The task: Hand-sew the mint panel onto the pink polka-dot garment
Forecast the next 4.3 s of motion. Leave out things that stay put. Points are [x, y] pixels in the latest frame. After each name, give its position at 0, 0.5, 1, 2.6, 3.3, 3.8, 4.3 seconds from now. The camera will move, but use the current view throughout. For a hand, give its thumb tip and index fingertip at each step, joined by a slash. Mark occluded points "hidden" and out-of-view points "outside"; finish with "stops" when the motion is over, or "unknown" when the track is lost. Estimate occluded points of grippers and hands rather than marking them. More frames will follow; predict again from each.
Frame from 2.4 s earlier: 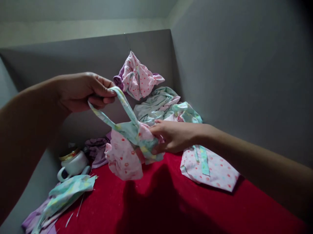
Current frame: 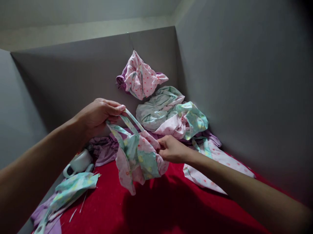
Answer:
pink polka-dot garment with mint panel and straps: [139, 156] [136, 157] [140, 150] [153, 159] [147, 178] [139, 163] [136, 131]
left hand: [124, 112]/[127, 115] [120, 115]/[122, 118] [109, 114]/[112, 118] [120, 164]/[122, 172] [138, 162]/[141, 145] [143, 134]/[140, 130] [129, 82]/[136, 83]
right hand: [157, 154]/[159, 158] [165, 135]/[162, 142] [167, 134]/[169, 136] [174, 113]/[170, 110] [138, 139]/[133, 136] [142, 129]/[140, 121] [139, 108]/[136, 103]

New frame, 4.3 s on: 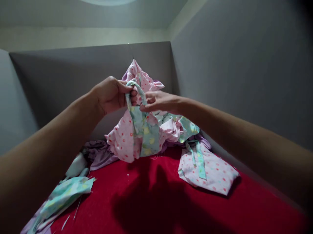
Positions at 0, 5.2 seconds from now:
pink polka-dot garment with mint panel and straps: [137, 133] [155, 134]
left hand: [132, 90]/[139, 91] [150, 98]/[154, 95]
right hand: [140, 112]/[138, 108] [137, 87]/[149, 95]

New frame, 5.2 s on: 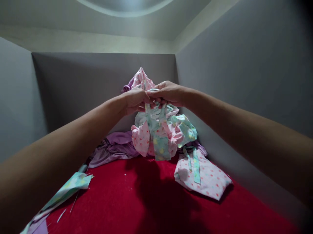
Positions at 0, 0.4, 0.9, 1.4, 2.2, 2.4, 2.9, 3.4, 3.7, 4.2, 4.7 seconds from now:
pink polka-dot garment with mint panel and straps: [156, 135] [139, 140] [139, 123] [141, 127] [127, 129] [130, 132] [128, 134] [120, 141] [120, 146] [126, 139] [126, 137]
left hand: [155, 103]/[159, 101] [145, 85]/[144, 85] [130, 66]/[136, 69] [119, 81]/[120, 79] [112, 66]/[110, 72] [115, 66]/[113, 72] unknown
right hand: [145, 93]/[155, 100] [165, 102]/[166, 104] [162, 129]/[150, 127] [151, 148]/[149, 144] [152, 142]/[148, 141] [137, 143]/[129, 142] [145, 161]/[136, 135] [155, 139]/[151, 144] [145, 131]/[140, 135] [147, 131]/[142, 124] [154, 142]/[155, 134]

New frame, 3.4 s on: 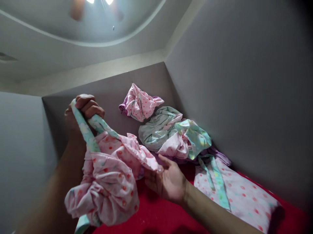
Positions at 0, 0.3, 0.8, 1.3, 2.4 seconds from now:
pink polka-dot garment with mint panel and straps: [110, 175] [111, 180] [120, 168] [121, 164] [155, 179]
left hand: [82, 99]/[77, 104] [73, 108]/[66, 111] [68, 124]/[63, 122] [86, 112]/[86, 114] [145, 127]/[146, 127]
right hand: [155, 159]/[151, 168] [144, 151]/[139, 157] [145, 151]/[139, 144] [157, 161]/[157, 152] [153, 132]/[153, 130]

